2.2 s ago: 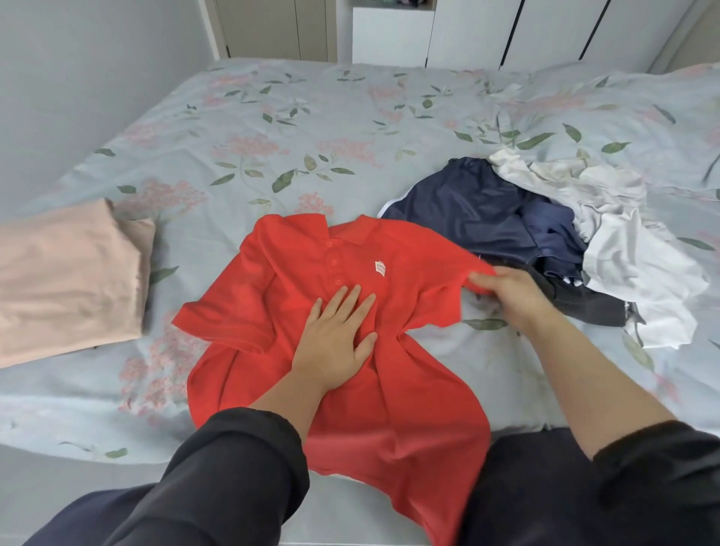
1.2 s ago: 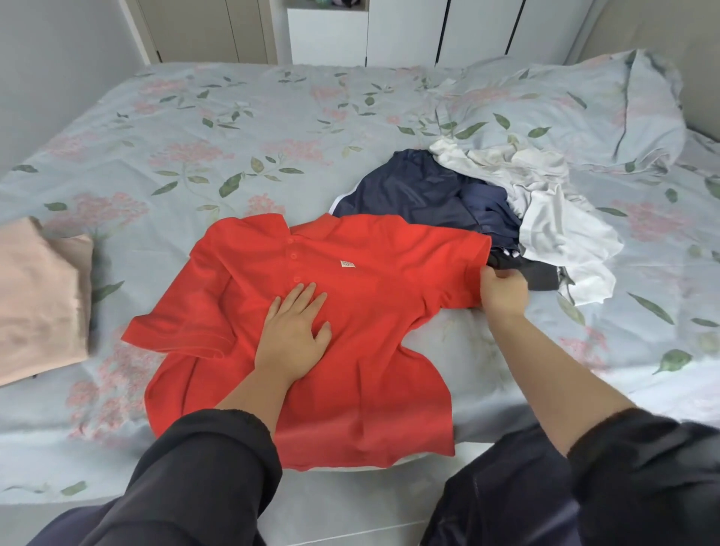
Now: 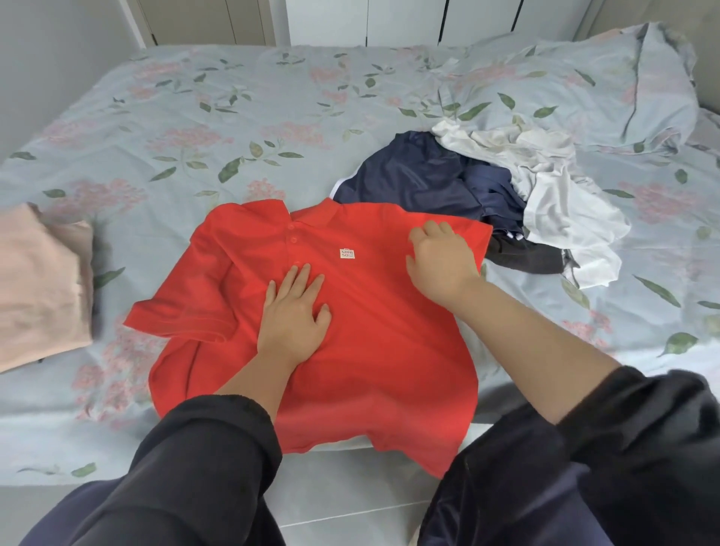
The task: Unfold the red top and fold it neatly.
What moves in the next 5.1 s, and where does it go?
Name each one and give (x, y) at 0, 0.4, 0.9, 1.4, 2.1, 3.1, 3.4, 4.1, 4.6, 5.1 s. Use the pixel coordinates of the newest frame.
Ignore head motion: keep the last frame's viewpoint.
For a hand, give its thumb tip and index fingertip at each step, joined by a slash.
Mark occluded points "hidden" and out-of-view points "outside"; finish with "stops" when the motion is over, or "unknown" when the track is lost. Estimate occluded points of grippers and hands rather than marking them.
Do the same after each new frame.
left hand: (322, 301)/(319, 271) (327, 302)/(323, 268) (321, 288)/(307, 251) (322, 287)/(306, 254) (321, 289)/(310, 256) (304, 299)/(300, 270) (159, 318)/(130, 306) (70, 268)/(62, 255) (150, 345)/(156, 358) (122, 315)/(128, 340)
right hand: (411, 253)/(416, 239) (366, 220)/(383, 201) (359, 229)/(367, 223) (368, 189)/(391, 191) (461, 195)/(471, 197) (369, 280)/(372, 250) (272, 307)/(277, 273) stops

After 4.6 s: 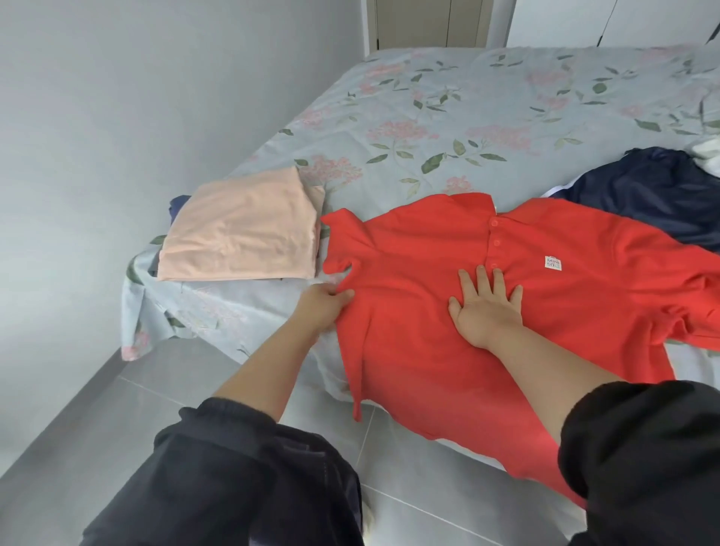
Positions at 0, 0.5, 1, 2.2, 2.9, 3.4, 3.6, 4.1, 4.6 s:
red polo shirt: (495, 329) (491, 327) (487, 324) (498, 324) (494, 324) (487, 325) (485, 325) (498, 324) (514, 331)
left hand: (352, 293)/(352, 305) (339, 264)/(337, 284) (358, 250)/(361, 252) (421, 303)/(442, 275) (399, 265)/(376, 277) (382, 294)/(359, 300) (336, 310)/(339, 306) (436, 278)/(426, 246) (443, 258)/(432, 232)
right hand: (451, 294)/(461, 267) (451, 294)/(462, 267) (454, 295)/(463, 268) (503, 265)/(504, 253) (473, 258)/(479, 268) (468, 274)/(468, 276) (477, 284)/(480, 282) (485, 233)/(487, 209) (486, 206)/(484, 206)

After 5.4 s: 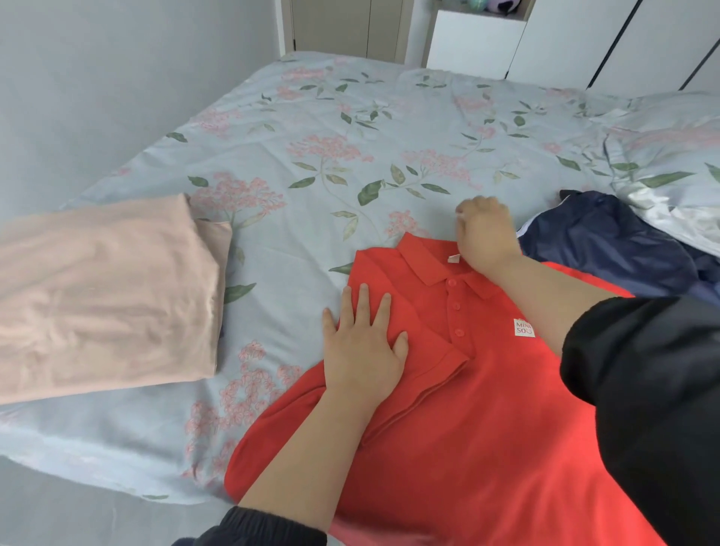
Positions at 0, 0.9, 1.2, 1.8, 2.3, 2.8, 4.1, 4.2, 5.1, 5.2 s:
red polo shirt: (467, 394) (462, 415) (451, 406) (480, 437) (459, 420) (463, 432) (451, 415) (455, 419) (458, 439) (455, 433)
left hand: (402, 328)/(385, 287) (453, 378)/(440, 330) (448, 377)/(433, 334) (443, 377)/(430, 337) (443, 377)/(429, 337) (441, 374)/(430, 336) (460, 382)/(459, 373) (463, 381)/(457, 343) (401, 388)/(379, 384) (409, 391)/(402, 347)
right hand: (463, 217)/(464, 212) (622, 397)/(631, 370) (685, 386)/(687, 400) (696, 349)/(707, 369) (522, 425)/(519, 371) (541, 432)/(524, 415) (519, 303)/(528, 282) (514, 310)/(526, 273) (521, 386)/(522, 345) (522, 391)/(520, 348)

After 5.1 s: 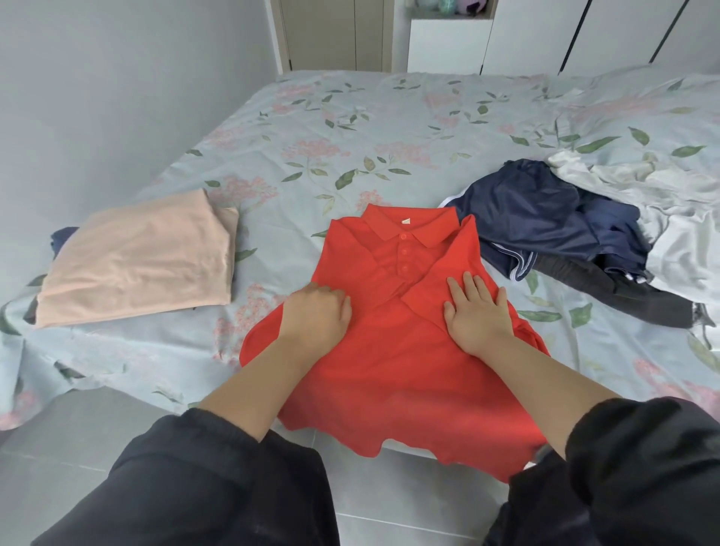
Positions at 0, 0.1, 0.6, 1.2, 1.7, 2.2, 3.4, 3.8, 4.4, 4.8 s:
red polo shirt: (399, 335) (399, 334) (404, 330) (407, 323) (399, 342) (393, 366) (396, 361) (395, 359) (404, 362) (410, 366)
left hand: (350, 294)/(340, 299) (360, 302)/(358, 277) (344, 257)/(333, 231) (337, 223)/(335, 217) (307, 277)/(319, 268) (347, 328)/(351, 278) (387, 299)/(393, 272) (349, 297)/(345, 269) (338, 292)/(331, 275) (301, 256)/(307, 242)
right hand: (447, 299)/(452, 274) (447, 302)/(449, 275) (461, 253)/(476, 245) (463, 247)/(458, 241) (495, 274)/(472, 265) (469, 334)/(444, 323) (422, 326)/(418, 296) (465, 316)/(473, 294) (473, 290)/(468, 283) (518, 245)/(497, 246)

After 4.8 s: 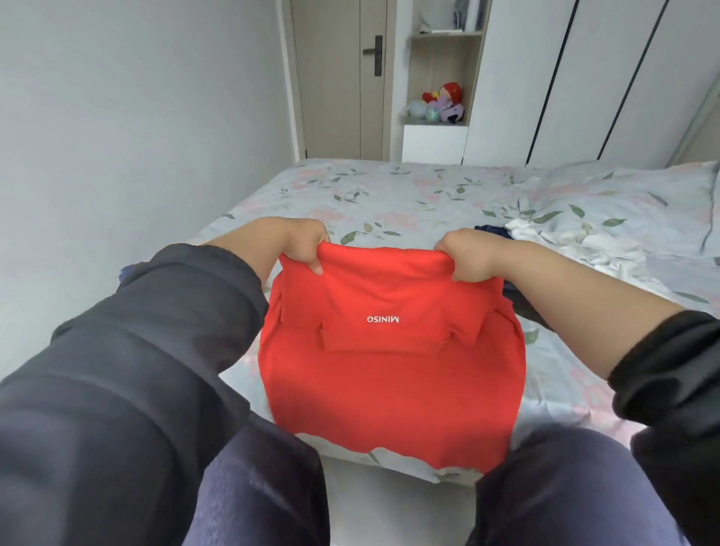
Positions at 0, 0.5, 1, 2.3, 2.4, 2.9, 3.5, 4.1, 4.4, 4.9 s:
red polo shirt: (391, 355) (395, 277) (387, 299) (381, 291) (380, 292) (379, 274) (396, 343) (393, 346) (390, 337) (388, 343)
left hand: (317, 275)/(322, 266) (316, 164)/(301, 149) (319, 193)/(321, 195) (318, 324)/(327, 304) (310, 318)/(325, 304) (294, 267)/(304, 267) (349, 295)/(354, 274) (298, 312)/(275, 299) (276, 304)/(273, 287) (354, 334)/(354, 313)
right hand: (460, 268)/(449, 270) (487, 135)/(475, 142) (442, 192)/(433, 193) (430, 329)/(432, 316) (429, 321)/(431, 314) (471, 271)/(464, 269) (446, 303)/(440, 284) (488, 322)/(498, 312) (495, 303)/(490, 292) (410, 338)/(406, 318)

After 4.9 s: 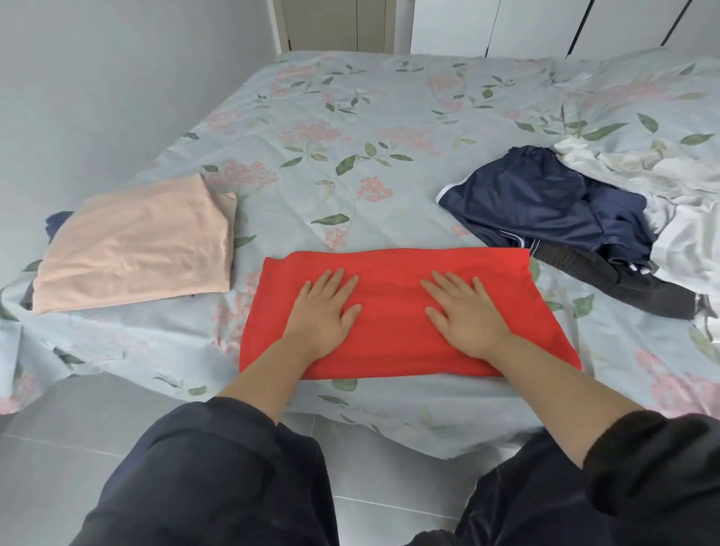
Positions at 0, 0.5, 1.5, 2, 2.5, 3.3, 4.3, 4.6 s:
red polo shirt: (399, 313) (403, 313) (417, 268) (417, 294) (423, 290) (423, 284) (459, 297) (459, 301)
left hand: (356, 304)/(356, 275) (359, 380)/(370, 323) (267, 244)/(281, 249) (322, 259)/(321, 212) (304, 295)/(296, 295) (420, 238)/(429, 217) (454, 281)/(441, 259) (471, 306)/(456, 269)
right hand: (428, 308)/(423, 280) (418, 368)/(415, 313) (566, 243)/(557, 240) (509, 255)/(516, 215) (460, 297)/(468, 272) (472, 251)/(450, 258) (517, 287)/(532, 271) (482, 226)/(476, 237)

